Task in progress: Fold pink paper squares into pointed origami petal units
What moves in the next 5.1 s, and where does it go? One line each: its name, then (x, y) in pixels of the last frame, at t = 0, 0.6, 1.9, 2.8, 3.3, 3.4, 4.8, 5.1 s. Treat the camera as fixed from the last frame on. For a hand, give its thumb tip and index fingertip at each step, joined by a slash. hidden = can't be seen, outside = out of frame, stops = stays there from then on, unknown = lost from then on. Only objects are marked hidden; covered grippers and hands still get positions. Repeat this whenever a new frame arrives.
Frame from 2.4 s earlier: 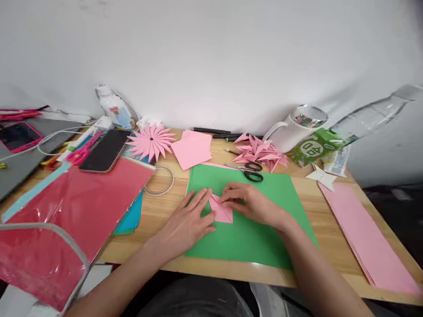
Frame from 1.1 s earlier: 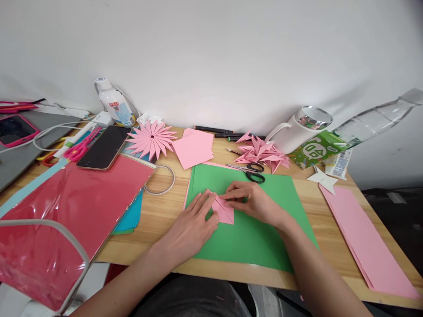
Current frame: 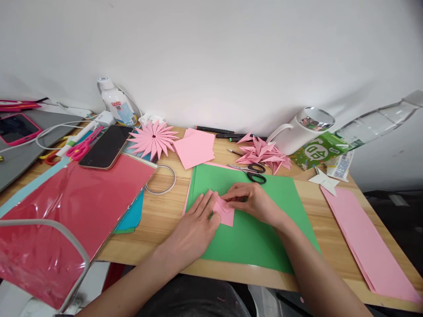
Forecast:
left hand: (210, 222)/(214, 220) (208, 221)/(215, 221) (219, 223)/(218, 212) (228, 223)/(219, 206) (227, 222)/(218, 212) (225, 222)/(219, 208) (225, 224)/(222, 207) (221, 225)/(224, 208)
right hand: (224, 203)/(219, 201) (224, 203)/(215, 199) (224, 204)/(215, 203) (223, 204)/(216, 204) (223, 203)/(216, 201) (223, 204)/(218, 205) (245, 216)/(256, 230) (239, 206)/(242, 216)

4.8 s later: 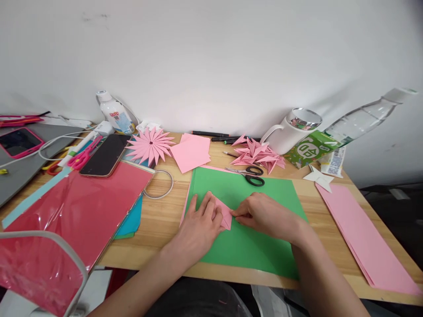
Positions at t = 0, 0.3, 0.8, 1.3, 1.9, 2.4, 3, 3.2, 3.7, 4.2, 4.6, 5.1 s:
small folded pink origami paper: (223, 213) (222, 213) (222, 213) (221, 212) (218, 211) (199, 188) (193, 189) (194, 191) (195, 196) stops
left hand: (223, 225)/(220, 209) (219, 226)/(221, 210) (222, 228)/(222, 215) (223, 232)/(224, 211) (212, 220)/(215, 213) (207, 193)/(202, 192) (195, 183)/(191, 173) (195, 185)/(190, 175) (198, 190)/(191, 187) (198, 193)/(189, 189) (198, 192)/(193, 192) (198, 194)/(193, 198)
right hand: (241, 217)/(252, 230) (235, 207)/(239, 217) (214, 195)/(212, 199) (207, 183)/(207, 185) (217, 207)/(221, 208) (201, 188)/(207, 168) (197, 185)/(200, 182) (198, 185)/(201, 184) (196, 192)/(204, 189) (196, 193)/(203, 190) (198, 190)/(206, 191) (194, 197)/(205, 189)

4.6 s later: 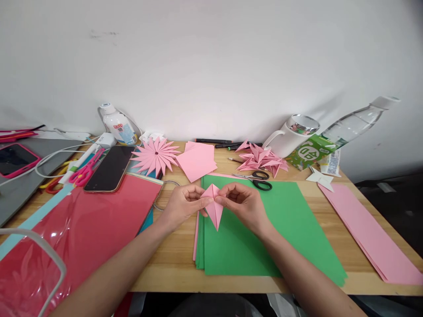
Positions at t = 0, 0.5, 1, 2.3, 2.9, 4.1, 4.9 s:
left hand: (215, 201)/(208, 200) (216, 203)/(209, 207) (215, 200)/(202, 192) (211, 198)/(208, 191) (211, 198)/(212, 196) (215, 203)/(211, 198) (217, 205)/(209, 206)
right hand: (216, 199)/(222, 199) (213, 207)/(220, 197) (212, 206)/(223, 197) (214, 199)/(213, 194) (215, 199)/(212, 199) (214, 199)/(216, 192) (214, 203)/(214, 195)

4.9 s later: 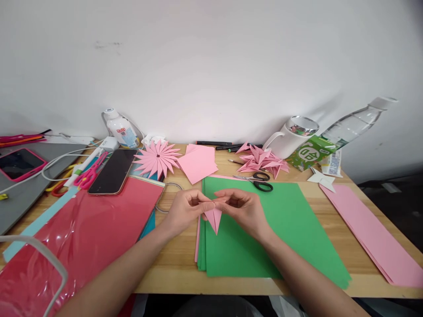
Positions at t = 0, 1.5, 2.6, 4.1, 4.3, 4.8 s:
small folded pink origami paper: (213, 215) (207, 194) (206, 193) (202, 197) (202, 198) (201, 201)
left hand: (218, 206)/(210, 207) (216, 200)/(215, 202) (217, 200)/(212, 202) (207, 198)/(208, 195) (207, 199)/(206, 197) (205, 200)/(204, 198)
right hand: (216, 204)/(216, 197) (216, 200)/(213, 198) (214, 203)/(213, 198) (217, 203)/(215, 205) (220, 203)/(214, 207) (221, 205)/(215, 210)

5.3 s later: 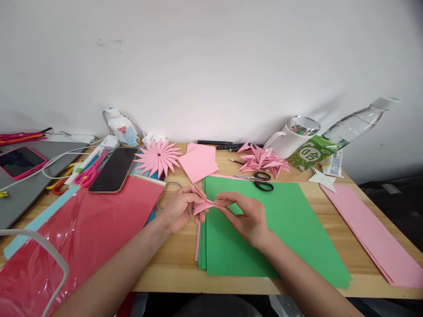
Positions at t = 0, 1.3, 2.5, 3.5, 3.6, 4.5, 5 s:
small folded pink origami paper: (202, 202) (213, 216) (205, 203) (213, 195) (213, 195) (216, 198) (217, 198)
left hand: (205, 201)/(203, 200) (217, 213)/(217, 200) (211, 196)/(210, 186) (219, 204)/(218, 196) (219, 204)/(220, 194) (216, 196)/(214, 209) (219, 197)/(211, 210)
right hand: (219, 205)/(216, 199) (216, 213)/(217, 216) (214, 210)/(215, 205) (216, 195)/(218, 199) (217, 194)/(217, 199) (214, 201)/(217, 202) (215, 197)/(219, 200)

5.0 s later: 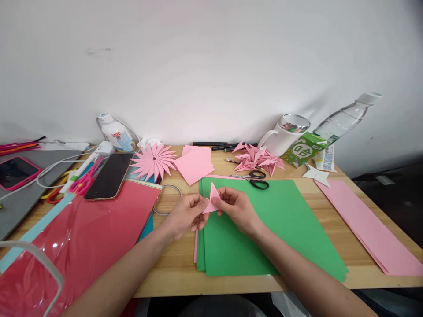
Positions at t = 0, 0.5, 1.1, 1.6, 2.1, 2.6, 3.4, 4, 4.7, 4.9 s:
left hand: (214, 199)/(208, 212) (215, 199)/(207, 208) (215, 197)/(206, 207) (213, 194)/(209, 205) (215, 202)/(209, 208) (214, 198)/(210, 200) (213, 200)/(214, 198) (213, 202)/(211, 197) (212, 200)/(209, 200) (212, 202)/(209, 196)
right hand: (210, 198)/(215, 202) (211, 199)/(216, 200) (214, 196)/(218, 198) (214, 197)/(218, 199) (212, 202)/(214, 205) (216, 194)/(216, 194) (212, 202)/(212, 191) (212, 199)/(212, 195) stops

